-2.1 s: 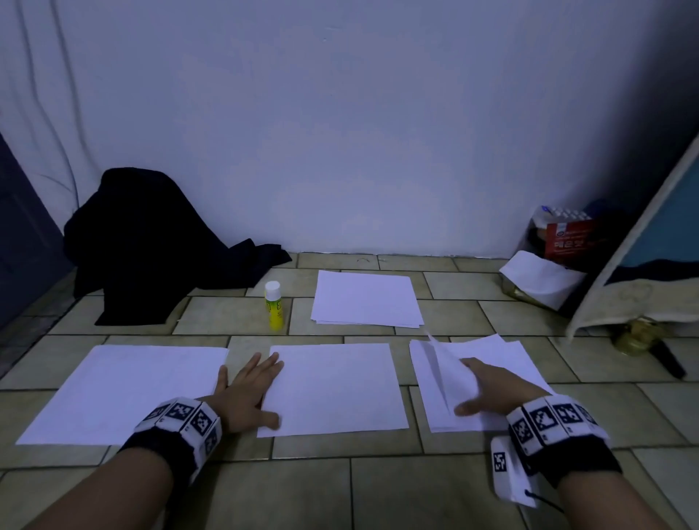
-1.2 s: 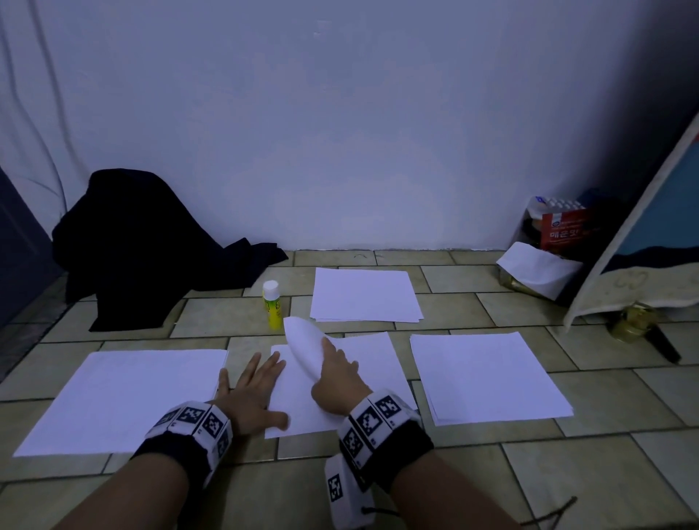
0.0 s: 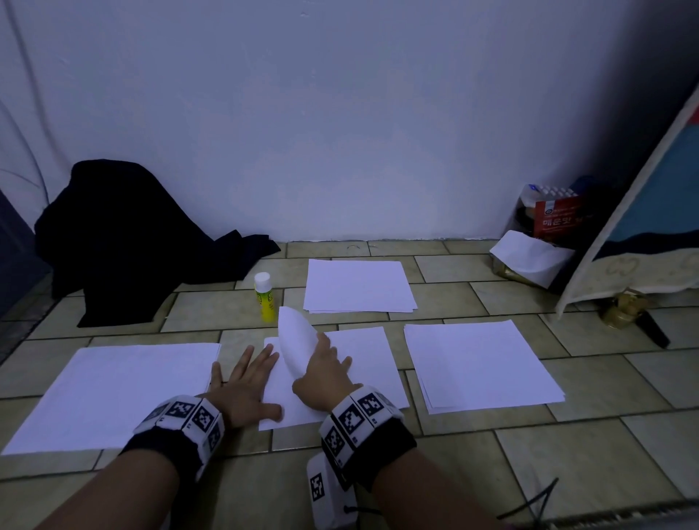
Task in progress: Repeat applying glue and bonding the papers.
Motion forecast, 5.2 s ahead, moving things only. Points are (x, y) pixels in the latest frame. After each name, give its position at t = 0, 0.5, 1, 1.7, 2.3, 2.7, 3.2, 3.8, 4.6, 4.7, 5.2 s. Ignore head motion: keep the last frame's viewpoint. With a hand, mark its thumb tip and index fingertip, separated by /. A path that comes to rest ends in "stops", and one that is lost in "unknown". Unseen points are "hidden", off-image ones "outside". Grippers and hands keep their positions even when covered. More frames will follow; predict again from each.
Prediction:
white paper sheet: (333, 352) (340, 366) (334, 368) (334, 372) (319, 377) (322, 383) (318, 409) (320, 407) (333, 373) (329, 369) (318, 377)
left hand: (284, 416)/(274, 352) (281, 418)/(273, 355) (266, 428)/(257, 342) (283, 413)/(271, 343) (281, 416)/(268, 344) (292, 391)/(254, 366) (300, 408)/(293, 369) (304, 423)/(277, 349) (288, 412)/(273, 347) (288, 415)/(268, 348) (286, 423)/(268, 350)
right hand: (300, 379)/(321, 334) (293, 396)/(300, 369) (284, 401)/(297, 371) (303, 398)/(303, 362) (335, 401)/(347, 329) (348, 396)/(368, 343) (300, 389)/(311, 358) (317, 395)/(329, 332) (290, 399)/(284, 354) (291, 400)/(280, 349) (335, 379)/(347, 318)

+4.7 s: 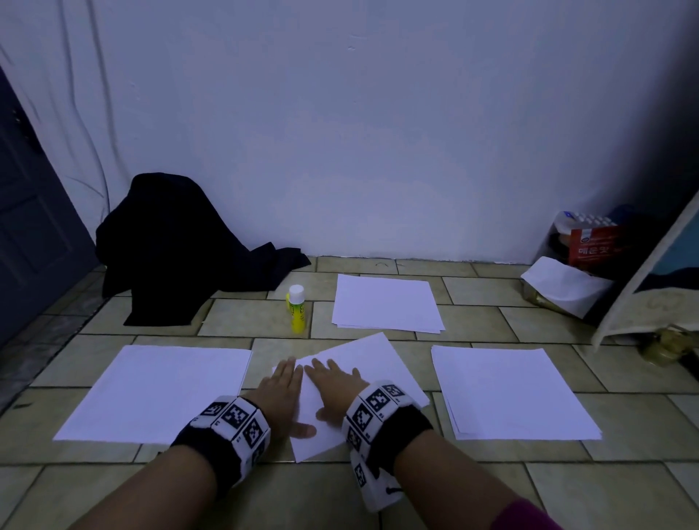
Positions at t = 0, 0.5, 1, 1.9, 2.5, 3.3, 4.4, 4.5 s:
white paper sheet: (355, 385) (344, 391) (343, 423) (347, 421) (348, 391) (354, 392) (392, 294) (388, 294)
left hand: (314, 427)/(297, 359) (311, 435)/(297, 361) (332, 408)/(332, 388) (328, 431)/(310, 356) (318, 428)/(306, 354) (316, 443)/(302, 355) (312, 438)/(301, 356) (312, 438)/(301, 356)
right hand: (317, 412)/(308, 360) (361, 395)/(374, 335) (337, 393)/(352, 361) (357, 411)/(371, 347) (337, 402)/(331, 357) (392, 403)/(397, 338) (436, 305)/(427, 288) (434, 303)/(420, 286)

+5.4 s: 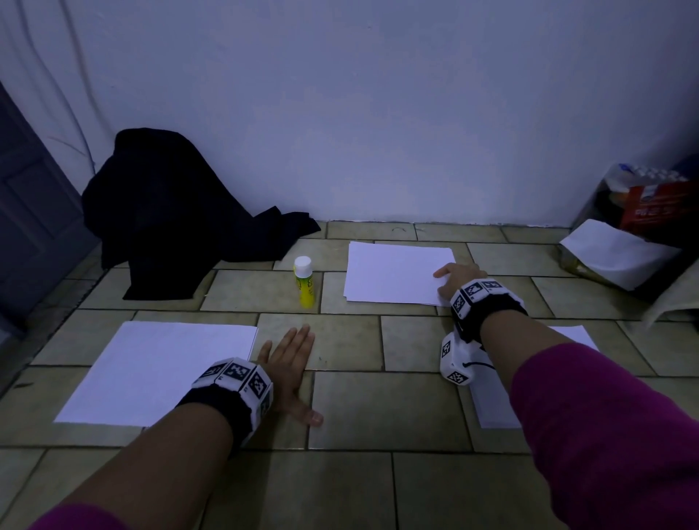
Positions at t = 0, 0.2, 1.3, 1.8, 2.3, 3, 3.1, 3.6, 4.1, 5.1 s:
white paper sheet: (399, 273) (401, 275) (417, 303) stops
white paper sheet: (158, 370) (158, 370) (158, 370) (158, 370) (162, 372) (168, 334) (172, 326) (304, 392) (349, 390) (345, 382)
left hand: (320, 421)/(311, 334) (319, 421)/(310, 334) (324, 414)/(306, 346) (249, 398)/(218, 323) (226, 393)/(212, 353) (169, 338)/(185, 320) (170, 341)/(174, 322) (370, 400)/(349, 360) (366, 424)/(372, 359) (360, 416)/(346, 360)
right hand: (446, 289)/(440, 276) (435, 277)/(438, 264) (427, 427)/(461, 335) (427, 427)/(462, 334) (427, 426)/(460, 334) (427, 427)/(460, 335) (426, 428)/(460, 334) (426, 427)/(460, 332) (435, 351)/(458, 336) (308, 268)/(327, 286)

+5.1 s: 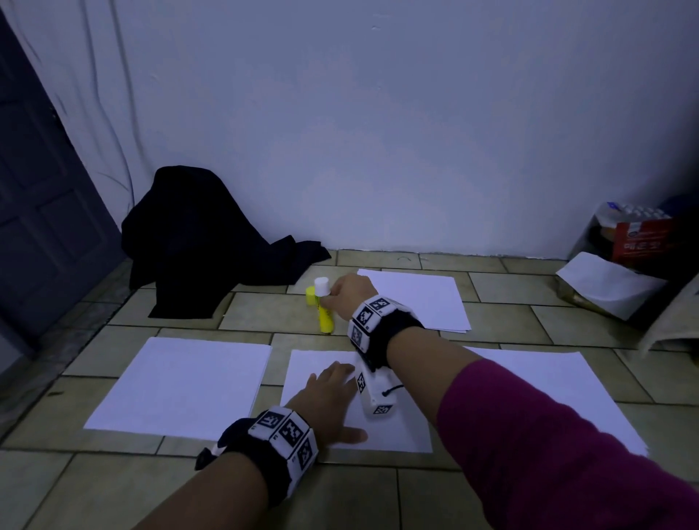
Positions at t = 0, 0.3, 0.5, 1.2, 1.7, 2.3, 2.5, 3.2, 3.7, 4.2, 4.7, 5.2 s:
white paper sheet: (353, 399) (359, 396) (360, 395) (366, 400) (366, 416) (373, 414) (372, 411) (381, 411) (355, 405) (344, 413) (351, 413) (357, 427)
yellow glue stick: (324, 305) (365, 306) (403, 313) (417, 347) (454, 353) (380, 326) (363, 325) (443, 381) (433, 343) (385, 327) (427, 370) (412, 327)
left hand: (366, 433)/(354, 380) (372, 433)/(371, 378) (381, 427)/(374, 375) (371, 412)/(376, 368) (352, 423)/(364, 371) (361, 411)/(355, 372) (361, 407)/(351, 371) (350, 402)/(364, 365) (356, 423)/(364, 371) (359, 424)/(369, 375) (338, 403)/(369, 374) (359, 413)/(360, 374)
right hand: (321, 291)/(337, 308) (353, 302)/(355, 301) (392, 324)/(399, 301) (409, 353)/(411, 336) (443, 358)/(453, 340) (378, 326)/(380, 311) (360, 327)/(363, 315) (437, 384)/(432, 365) (428, 341)/(432, 329) (381, 329)/(385, 314) (423, 374)/(416, 353) (408, 324)/(414, 312)

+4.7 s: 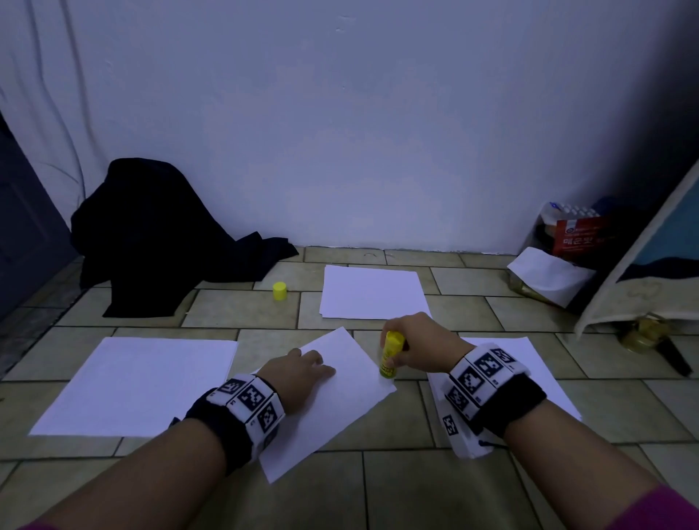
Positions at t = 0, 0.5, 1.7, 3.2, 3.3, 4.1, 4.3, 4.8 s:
white paper sheet: (317, 397) (324, 409) (345, 401) (336, 382) stops
white paper sheet: (509, 366) (509, 366) (509, 366) (509, 366) (509, 366) (509, 366) (509, 366) (491, 370)
yellow glue stick: (390, 356) (377, 316) (395, 362) (287, 300) stops
left hand: (305, 393)/(336, 365) (326, 402)/(327, 365) (300, 385)/(319, 360) (306, 405)/(288, 349) (307, 406)/(287, 350) (299, 412)/(285, 350) (301, 413)/(292, 355) (322, 413)/(296, 355)
right hand: (387, 361)/(381, 342) (373, 314)/(379, 303) (388, 368)/(389, 349) (292, 306)/(296, 291) (292, 302)/(295, 288) (416, 364)/(431, 324) (437, 406)/(459, 340) (447, 391)/(458, 348)

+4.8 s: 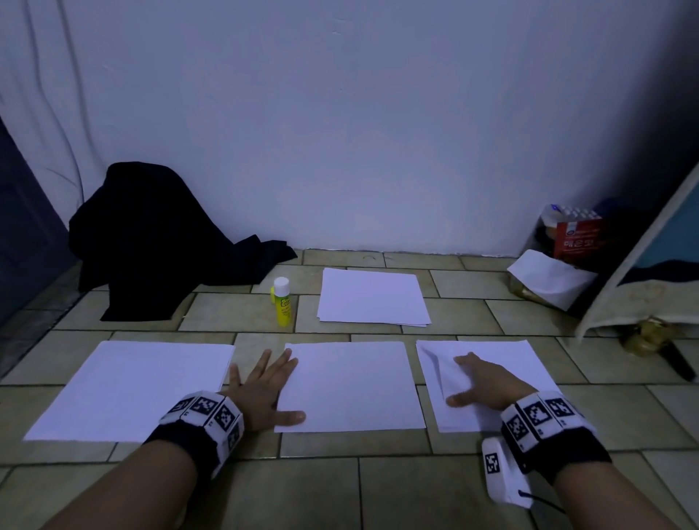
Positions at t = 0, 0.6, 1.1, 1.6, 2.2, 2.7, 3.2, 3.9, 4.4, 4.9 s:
white paper sheet: (486, 377) (509, 334) (409, 331) (351, 357) (353, 359) (354, 354) (372, 341) (346, 352) (397, 314) (365, 355)
right hand: (445, 396)/(457, 352) (519, 354)/(509, 343) (401, 354)/(402, 318) (336, 375)/(336, 350) (328, 375)/(333, 348) (338, 371)/(341, 346) (366, 361)/(374, 308) (346, 376)/(336, 327) (392, 342)/(382, 280) (345, 373)/(342, 320)

